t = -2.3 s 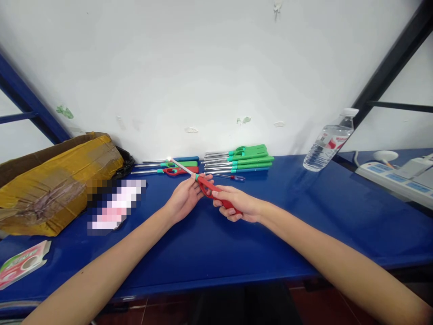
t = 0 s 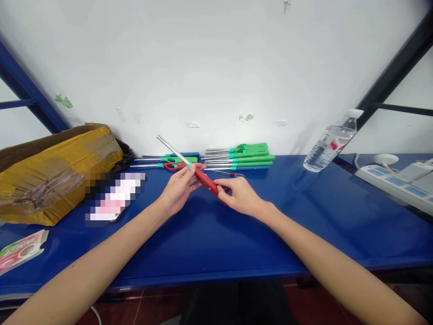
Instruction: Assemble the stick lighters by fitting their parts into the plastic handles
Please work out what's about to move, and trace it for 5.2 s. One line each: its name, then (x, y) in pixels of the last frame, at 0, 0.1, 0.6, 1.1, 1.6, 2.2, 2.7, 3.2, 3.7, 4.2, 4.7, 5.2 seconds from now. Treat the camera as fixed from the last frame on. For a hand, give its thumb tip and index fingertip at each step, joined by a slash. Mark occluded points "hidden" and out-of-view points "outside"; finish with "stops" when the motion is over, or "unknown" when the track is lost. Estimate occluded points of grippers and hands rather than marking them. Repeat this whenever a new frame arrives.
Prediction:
red stick lighter: (202, 177) (202, 177) (201, 175) (203, 177) (205, 184) (208, 175) (207, 187) (206, 188) (206, 186) (186, 172) (176, 172) (173, 171)
left hand: (197, 164)/(202, 166) (197, 164)/(202, 166) (195, 162)/(202, 165) (195, 163)/(201, 167) (196, 170)/(205, 171) (196, 165)/(203, 173) (209, 196)/(210, 181) (211, 195)/(210, 186) (208, 193)/(210, 180) (186, 176)/(190, 169) (173, 175)/(180, 169) (192, 180)/(193, 171)
right hand: (220, 190)/(210, 190) (220, 189)/(210, 191) (207, 194)/(202, 183) (208, 185)/(208, 192) (209, 184)/(209, 190) (220, 179)/(216, 179) (222, 183)/(219, 189) (224, 191)/(220, 184) (221, 192)/(219, 185) (219, 189)/(217, 174) (220, 190)/(217, 177) (236, 172)/(235, 164)

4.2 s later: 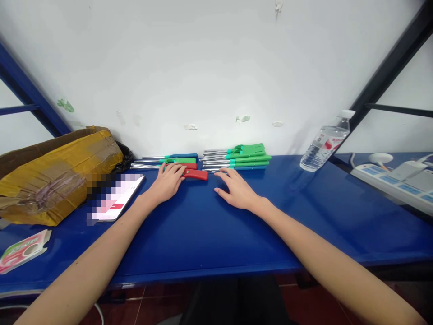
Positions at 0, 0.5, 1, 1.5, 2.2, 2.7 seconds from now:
red stick lighter: (184, 172) (174, 173) (172, 172) stops
left hand: (184, 177)/(188, 169) (172, 176)/(179, 170) (190, 181)/(191, 171) (205, 193)/(205, 184) stops
right hand: (216, 189)/(214, 175) (217, 189)/(214, 177) (233, 172)/(232, 164) (251, 159)/(253, 147) (250, 155)/(247, 146) (244, 155)/(241, 147)

